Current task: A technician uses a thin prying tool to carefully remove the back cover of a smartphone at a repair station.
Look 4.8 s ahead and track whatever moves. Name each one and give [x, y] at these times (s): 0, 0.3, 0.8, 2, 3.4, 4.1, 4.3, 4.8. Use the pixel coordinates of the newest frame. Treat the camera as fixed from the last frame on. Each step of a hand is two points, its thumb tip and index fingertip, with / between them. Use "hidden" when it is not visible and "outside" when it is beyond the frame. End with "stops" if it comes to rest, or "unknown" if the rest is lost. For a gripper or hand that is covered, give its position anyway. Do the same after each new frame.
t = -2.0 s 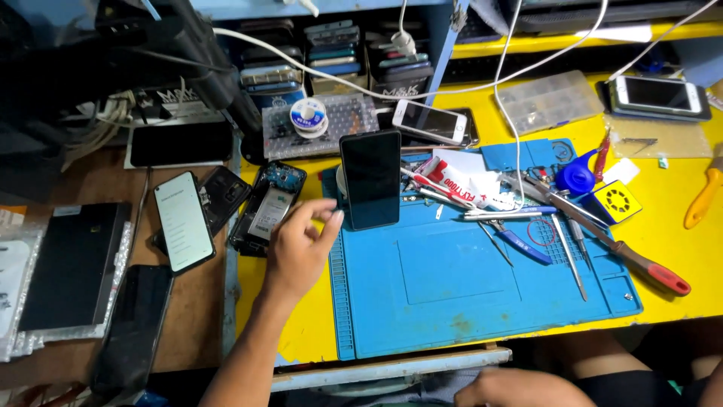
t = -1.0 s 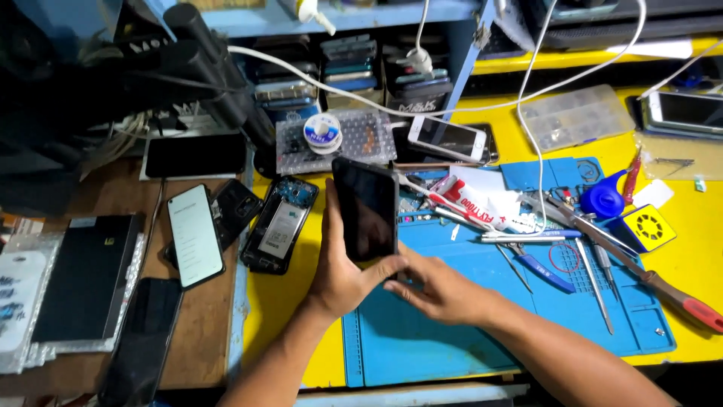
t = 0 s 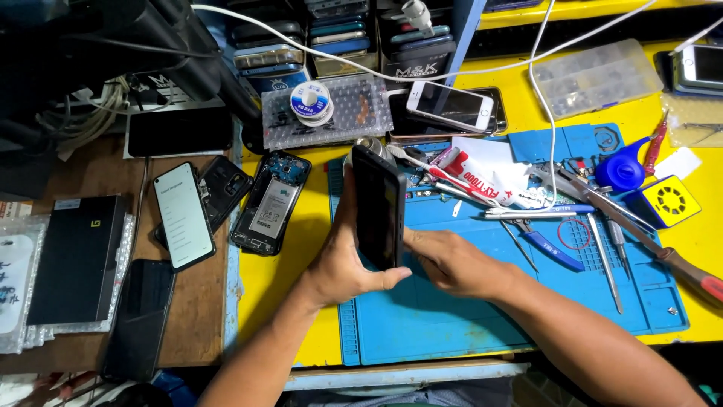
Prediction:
dark blue smartphone: [377, 210] [365, 202] [367, 208] [392, 230] [322, 198] [350, 211] [352, 212] [346, 210]
translucent phone case with sticker: [382, 209] [369, 202] [371, 207] [412, 214] [453, 162] [446, 153] stops
left hand: [406, 278]/[344, 165] [405, 271]/[329, 166] [403, 282]/[333, 169] [372, 292]/[381, 185] [285, 181]/[340, 174] [315, 198]/[368, 183] [317, 198]/[371, 185] [311, 195]/[367, 183]
right hand: [408, 251]/[381, 216] [389, 287]/[376, 225] [399, 277]/[379, 232] [443, 214]/[423, 191] [502, 130]/[501, 107] [464, 166]/[465, 153] [440, 190]/[436, 177] [438, 217]/[433, 207]

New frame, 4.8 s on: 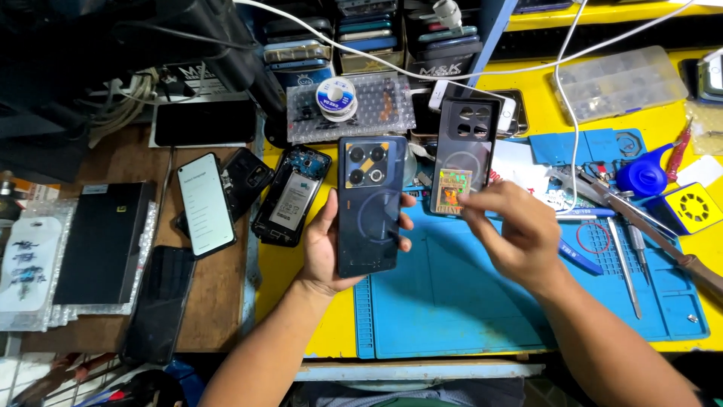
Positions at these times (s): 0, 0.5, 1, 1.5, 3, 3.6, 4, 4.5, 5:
dark blue smartphone: [369, 206] [378, 206] [385, 188] [395, 194] [381, 195] [376, 188] stops
left hand: [334, 190]/[390, 180] [366, 206]/[355, 149] [365, 198]/[345, 149] [359, 196]/[367, 158] [341, 180]/[375, 169] [337, 167]/[362, 149] [338, 167]/[360, 154] [342, 172]/[363, 157] [343, 176]/[364, 160]

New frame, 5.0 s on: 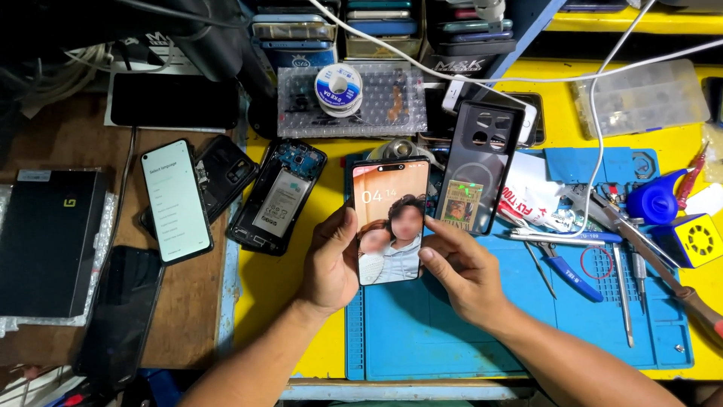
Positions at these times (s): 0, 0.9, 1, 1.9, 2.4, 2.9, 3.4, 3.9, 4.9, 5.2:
left hand: [350, 211]/[376, 191] [353, 219]/[369, 205] [354, 218]/[371, 205] [352, 215]/[375, 207] [353, 218]/[373, 210] [352, 217]/[371, 211] [351, 213]/[375, 197] [379, 232]/[382, 192] [378, 237]/[384, 198] [376, 227]/[382, 193]

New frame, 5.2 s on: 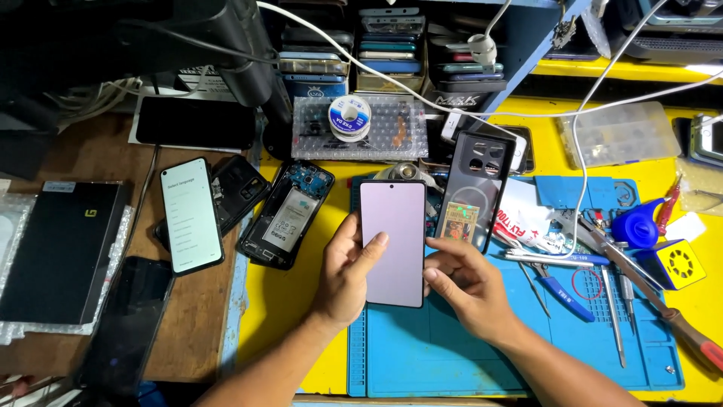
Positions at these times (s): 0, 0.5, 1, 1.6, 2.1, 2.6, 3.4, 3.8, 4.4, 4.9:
dark blue smartphone: [392, 243] [394, 303] [409, 316] [397, 291] [406, 299] [409, 305] [412, 304] [449, 312] [478, 359] [479, 386]
thin white plastic pry card: [685, 228] [685, 228] [685, 228] [685, 228] [709, 233] [670, 269] [475, 350] [504, 349] [553, 364] [554, 370]
left hand: [383, 237]/[387, 207] [404, 273]/[418, 236] [382, 252]/[417, 267] [362, 227]/[424, 244] [361, 228]/[447, 247] [374, 234]/[454, 264] [380, 279]/[431, 269] [454, 317]/[474, 294] [498, 385]/[519, 359] outside/[524, 383]
right hand: [430, 276]/[428, 243] [440, 292]/[474, 248] [455, 333]/[450, 313] [721, 214]/[717, 221] [683, 239]/[721, 228] [652, 301]/[679, 268] [471, 363]/[471, 352] [487, 353]/[482, 341] [553, 366]/[530, 362] [523, 378]/[517, 380]

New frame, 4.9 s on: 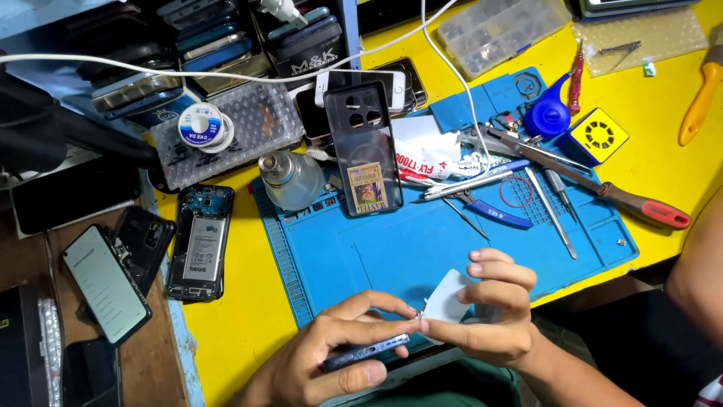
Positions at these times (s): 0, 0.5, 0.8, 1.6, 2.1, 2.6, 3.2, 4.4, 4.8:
dark blue smartphone: [365, 352] [360, 358] [364, 363] [391, 303] [398, 291] [405, 289] [414, 285] stops
thin white plastic pry card: [447, 303] [427, 315] [429, 310] [446, 298] [442, 294] [441, 299] [432, 319] [424, 305] [426, 300]
left hand: [379, 370]/[418, 328] [367, 378]/[410, 331] [379, 382]/[411, 329] [351, 288]/[422, 278] [362, 285]/[424, 271] [367, 285]/[430, 265] [383, 286]/[433, 263] [389, 277]/[429, 263] [395, 277]/[435, 264]
right hand: [427, 320]/[422, 324] [421, 323]/[414, 347] [432, 306]/[434, 304] [434, 289]/[430, 280] [431, 289]/[429, 274] [430, 290]/[430, 274] [427, 311]/[420, 292] [435, 293]/[412, 282] [438, 287]/[414, 281]

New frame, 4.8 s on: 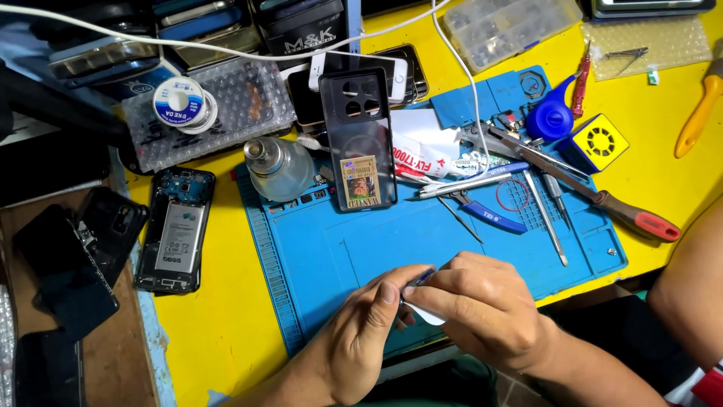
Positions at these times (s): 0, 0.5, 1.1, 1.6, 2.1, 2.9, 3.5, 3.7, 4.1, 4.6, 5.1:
dark blue smartphone: [413, 288] [409, 289] [400, 295] [401, 296] [402, 297] [397, 307] [394, 299] [344, 305] [323, 318] [318, 320] [318, 323]
thin white plastic pry card: [425, 312] [426, 303] [426, 290] [430, 294] [425, 297] [436, 290] [467, 256] [430, 268] [408, 289] [408, 300] [407, 305]
left hand: [390, 283]/[430, 268] [389, 271]/[430, 267] [396, 260]/[417, 311] [398, 257]/[406, 325] [405, 257]/[404, 330] [408, 337]/[425, 281] [331, 363]/[352, 317] [285, 351]/[293, 316] [283, 320]/[303, 312] [287, 325]/[299, 317] [292, 328]/[304, 319]
right hand: [437, 298]/[411, 289] [430, 287]/[411, 281] [436, 271]/[410, 275] [427, 288]/[419, 287] [432, 284]/[417, 287] [443, 292]/[429, 286] [462, 270]/[453, 256] [421, 272]/[422, 268] [402, 293]/[399, 291] [408, 304]/[400, 296] [408, 308]/[397, 297]

